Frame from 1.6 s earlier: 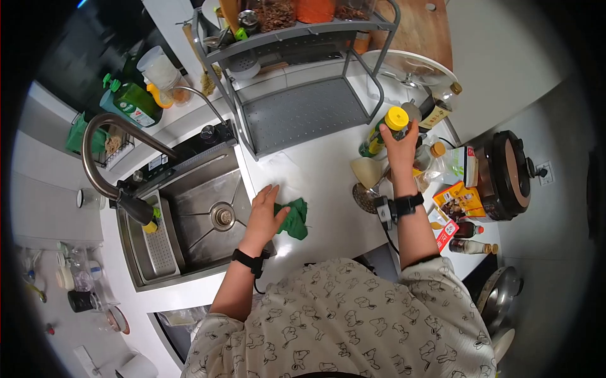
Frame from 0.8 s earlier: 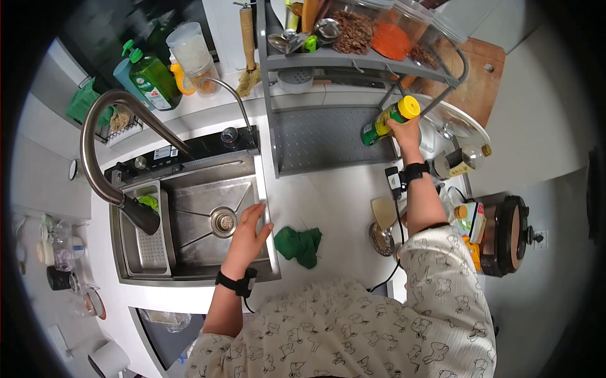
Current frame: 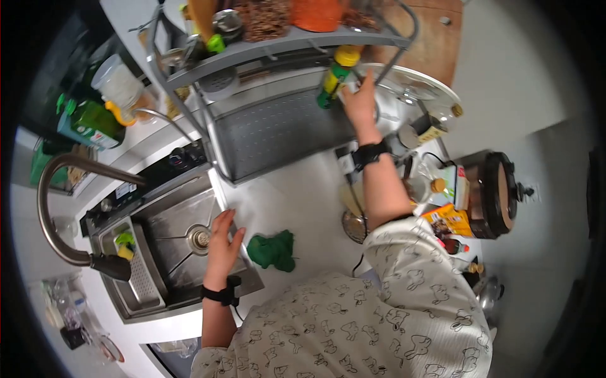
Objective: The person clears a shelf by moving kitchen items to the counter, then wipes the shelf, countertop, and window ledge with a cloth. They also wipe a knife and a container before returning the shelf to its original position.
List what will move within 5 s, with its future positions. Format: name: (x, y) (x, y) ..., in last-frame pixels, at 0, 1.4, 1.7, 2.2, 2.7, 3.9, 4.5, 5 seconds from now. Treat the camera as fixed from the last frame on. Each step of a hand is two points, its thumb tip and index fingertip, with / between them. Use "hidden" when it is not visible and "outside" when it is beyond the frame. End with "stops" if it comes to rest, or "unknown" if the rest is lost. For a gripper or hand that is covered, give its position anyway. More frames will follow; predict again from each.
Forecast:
white paper towel: (272, 201) (272, 201) (255, 214) (250, 207) (236, 143) (236, 167) stops
glass oil jug with gray lid: (405, 138) (405, 138) (405, 138) (405, 138) (405, 138) (393, 143) (294, 155) (234, 127)
green cleaning cloth: (272, 250) (285, 257) (279, 259) stops
left hand: (243, 231)/(234, 212) (271, 264)/(265, 249) (225, 223)/(241, 219) (224, 217)/(242, 204) (222, 222)/(234, 216) (241, 223)/(247, 220) (234, 241)/(241, 236) (227, 247)/(234, 243)
right hand: (343, 86)/(368, 69) (283, 211)/(286, 205) (265, 223)/(268, 220) (268, 208)/(255, 200) (248, 147)/(240, 132) (391, 153)/(383, 157) (313, 173)/(316, 187) (239, 145)/(240, 147)

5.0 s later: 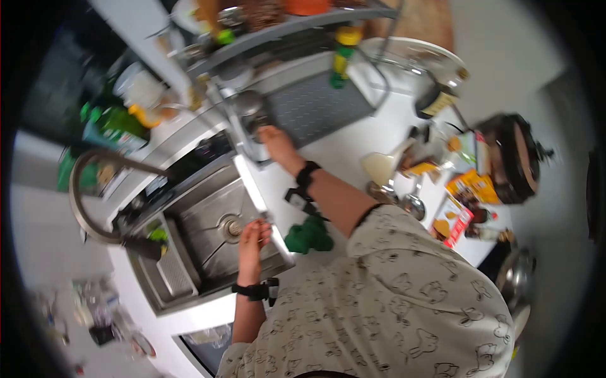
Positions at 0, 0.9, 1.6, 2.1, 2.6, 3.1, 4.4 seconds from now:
glass oil jug with gray lid: (253, 113) (264, 134) stops
gray two-tier kitchen rack: (294, 76) (297, 70) (309, 86) (306, 81) (307, 81) (304, 82) (307, 93)
wooden cutting board: (421, 24) (421, 24) (421, 24) (421, 24) (419, 7) (433, 9) outside
left hand: (255, 224)/(262, 221) (234, 136)/(243, 135) (251, 156)/(260, 167) stops
right hand: (260, 129)/(262, 132) (377, 69)/(376, 79) (394, 85)/(393, 94) outside outside outside (450, 27)/(440, 10)

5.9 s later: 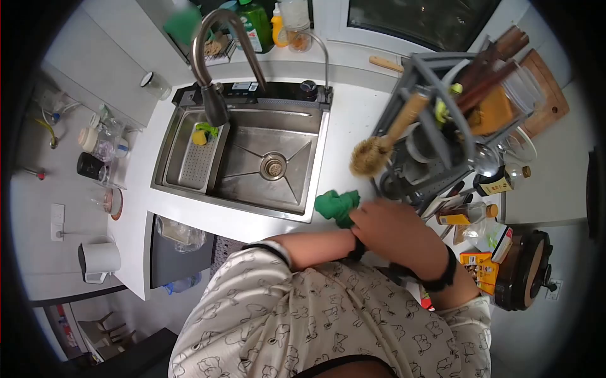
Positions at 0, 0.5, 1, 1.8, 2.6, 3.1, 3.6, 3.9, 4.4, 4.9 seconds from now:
gray two-tier kitchen rack: (440, 137) (444, 147) (463, 153) (471, 165) stops
green cleaning cloth: (337, 206) (337, 206) (337, 206) (337, 206) (380, 144) (435, 112) (417, 105) (401, 99) (412, 104) (370, 92)
left hand: (404, 236)/(409, 224) (243, 207)/(253, 199) (177, 249)/(181, 245) (196, 201)/(201, 188) (197, 117)/(202, 107) (219, 50)/(213, 61) (213, 67)/(217, 49) (220, 60)/(219, 49) (217, 63)/(219, 46) (222, 64)/(213, 60)
right hand: (366, 226)/(366, 223) (369, 143)/(373, 146) (384, 166)/(387, 160) (402, 190)/(406, 178) (383, 148)/(385, 143) (428, 108)/(440, 112) (414, 102)/(418, 103) (394, 100)/(397, 98) (405, 104)/(410, 101) (362, 93)/(367, 88)

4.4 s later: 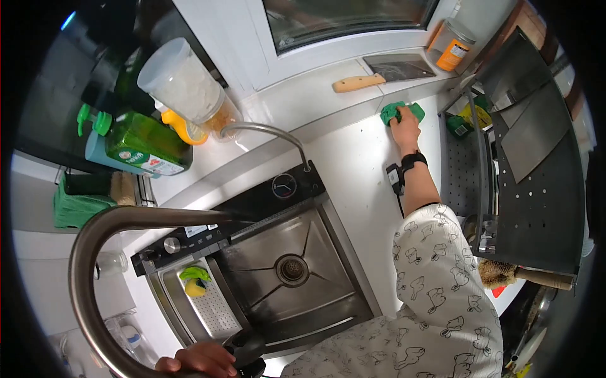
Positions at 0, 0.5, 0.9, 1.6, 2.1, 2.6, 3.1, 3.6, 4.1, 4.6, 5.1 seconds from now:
green cleaning cloth: (401, 112) (352, 130) (340, 182) (436, 112) (385, 139) (296, 278) (412, 281) (302, 289) (414, 186) (384, 122) (401, 112)
left hand: outside/(163, 360) outside/(174, 357) outside/(172, 351) outside/(173, 349) outside/(175, 354) (203, 376)/(180, 348) (206, 371)/(183, 351) (202, 374)/(182, 349) outside/(181, 356) outside/(183, 364) outside/(183, 365)
right hand: (396, 119)/(398, 109) (346, 140)/(347, 129) (338, 194)/(333, 180) (435, 119)/(439, 113) (396, 152)/(387, 137) (317, 276)/(308, 260) (410, 289)/(420, 274) (324, 290)/(322, 273) (401, 201)/(409, 183) (379, 130)/(379, 121) (398, 122)/(395, 112)

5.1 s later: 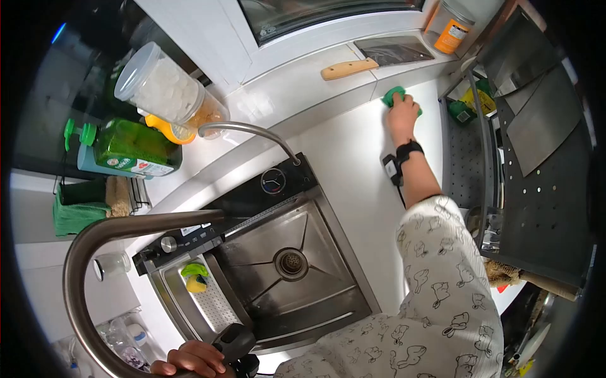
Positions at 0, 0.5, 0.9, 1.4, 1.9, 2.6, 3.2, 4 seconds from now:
green cleaning cloth: (398, 98) (359, 112) (297, 139) (308, 141) (317, 150) (276, 157) (324, 157) (355, 169)
left hand: outside/(163, 366) outside/(161, 367) outside/(171, 365) outside/(173, 367) outside/(176, 363) outside/(164, 365) outside/(172, 366) outside/(175, 357)
right hand: (395, 108)/(392, 98) (367, 125)/(359, 113) (316, 146)/(301, 141) (323, 160)/(308, 150) (321, 152)/(312, 142) (281, 155)/(284, 155) (318, 159)/(311, 152) (360, 160)/(356, 151)

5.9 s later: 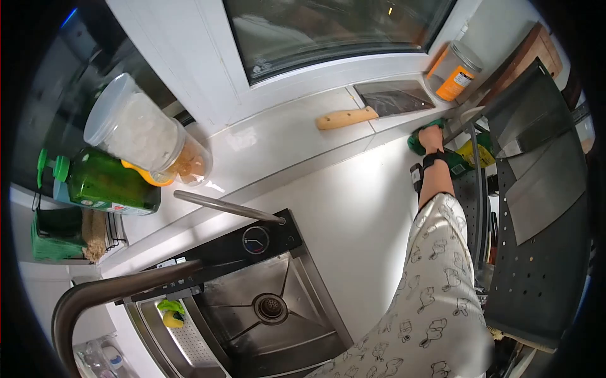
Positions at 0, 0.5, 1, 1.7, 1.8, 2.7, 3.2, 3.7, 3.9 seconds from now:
green cleaning cloth: hidden (370, 154) (324, 263) (378, 186) (350, 212) (293, 360) (325, 353) (389, 352) outside

